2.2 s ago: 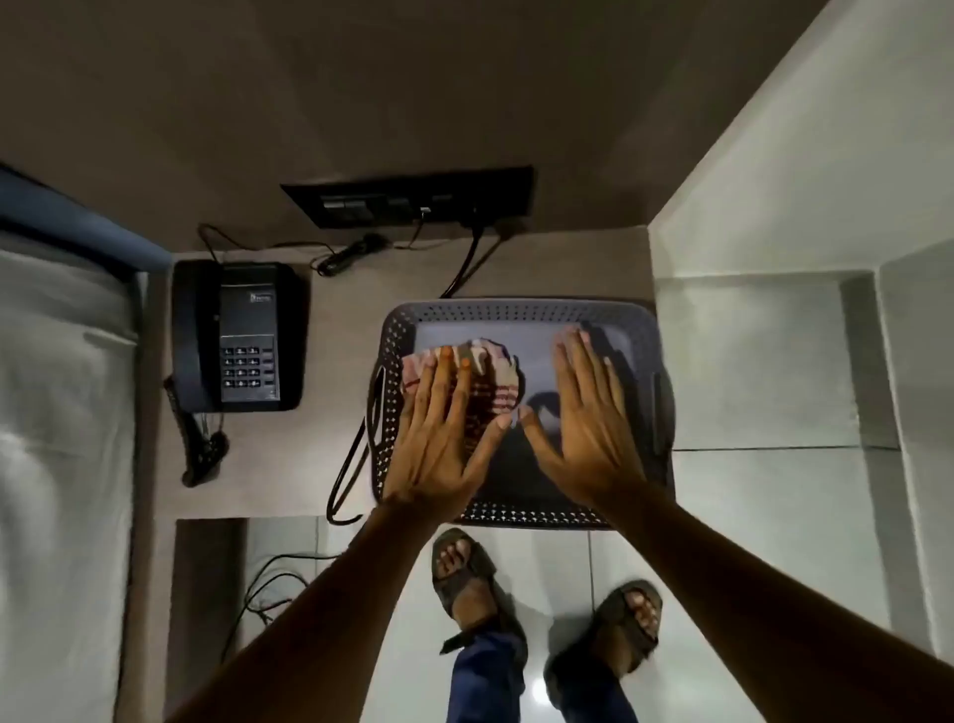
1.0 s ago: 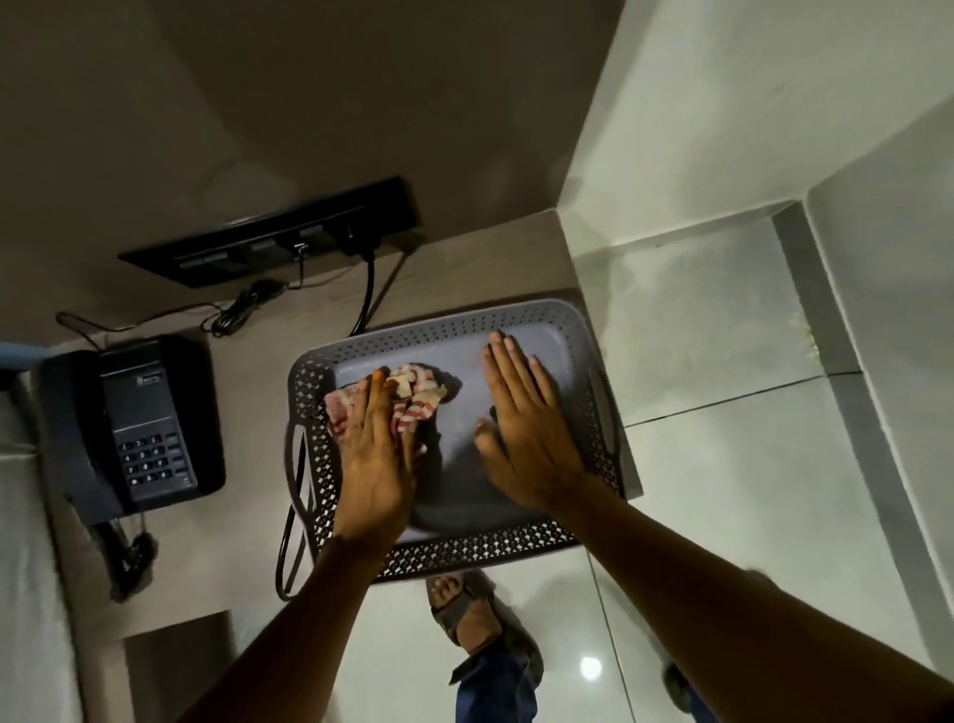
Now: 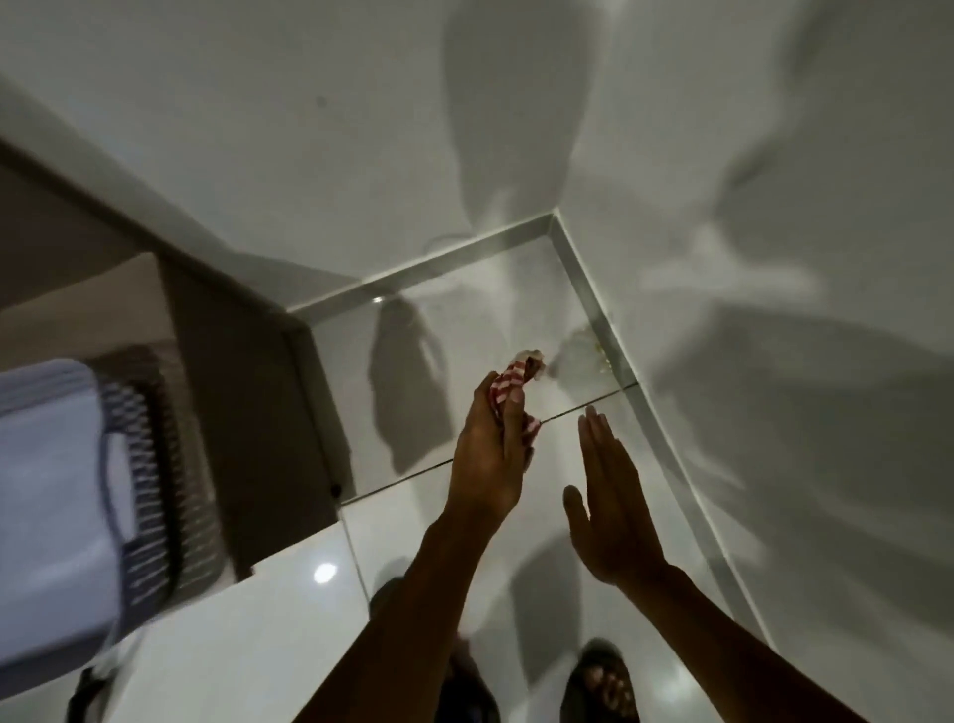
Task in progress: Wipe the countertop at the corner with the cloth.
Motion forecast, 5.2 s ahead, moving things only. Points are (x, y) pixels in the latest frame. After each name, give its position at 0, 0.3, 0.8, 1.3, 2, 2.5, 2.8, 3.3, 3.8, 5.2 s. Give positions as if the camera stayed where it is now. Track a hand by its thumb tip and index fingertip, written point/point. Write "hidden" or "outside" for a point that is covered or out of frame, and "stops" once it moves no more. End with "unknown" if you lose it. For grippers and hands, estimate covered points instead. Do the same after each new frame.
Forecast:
red and white striped cloth: (516, 391) (566, 362) (575, 360) (576, 365) (572, 359) (578, 374) (569, 357) (571, 359) (573, 366) (574, 379)
left hand: (515, 392)/(515, 383) (569, 359)/(567, 355) (590, 384)/(590, 356) (587, 387)/(598, 364) (591, 374)/(600, 349) (599, 397)/(606, 372) (589, 375)/(598, 349) (593, 380)/(599, 357) (594, 389)/(603, 365) (573, 408)/(600, 396)
right hand: (568, 477)/(588, 420) (574, 442)/(602, 408) (578, 433)/(610, 404) (576, 435)/(618, 406) (579, 444)/(622, 413) stops

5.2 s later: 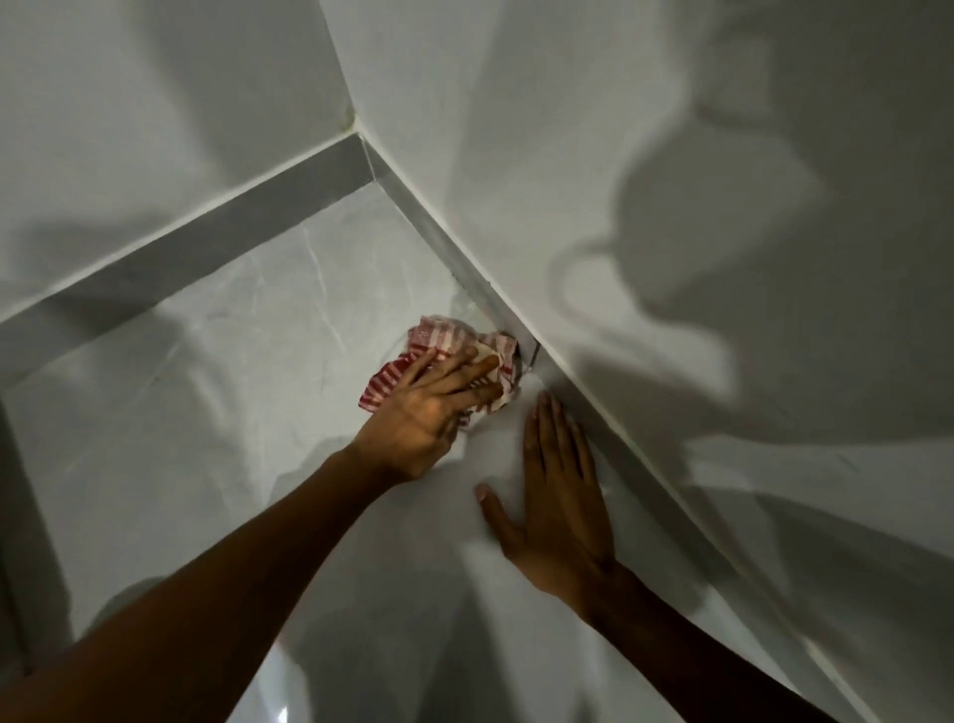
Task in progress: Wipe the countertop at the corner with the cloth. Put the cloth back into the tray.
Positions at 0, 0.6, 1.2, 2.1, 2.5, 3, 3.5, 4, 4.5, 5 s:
red and white striped cloth: (446, 367) (444, 363) (444, 346) (442, 342) (435, 337) (437, 317) (519, 425) hidden hidden hidden
left hand: (457, 415)/(496, 384) (468, 409)/(495, 370) (485, 373)/(493, 333) (480, 374)/(493, 331) (481, 363)/(484, 322) (476, 341)/(465, 300) (510, 434)/(534, 402) unknown
right hand: (484, 481)/(545, 407) (485, 479)/(545, 411) (481, 479)/(542, 408) (484, 476)/(544, 406) (485, 479)/(545, 409) (481, 477)/(543, 405) (525, 576)/(587, 478) unknown

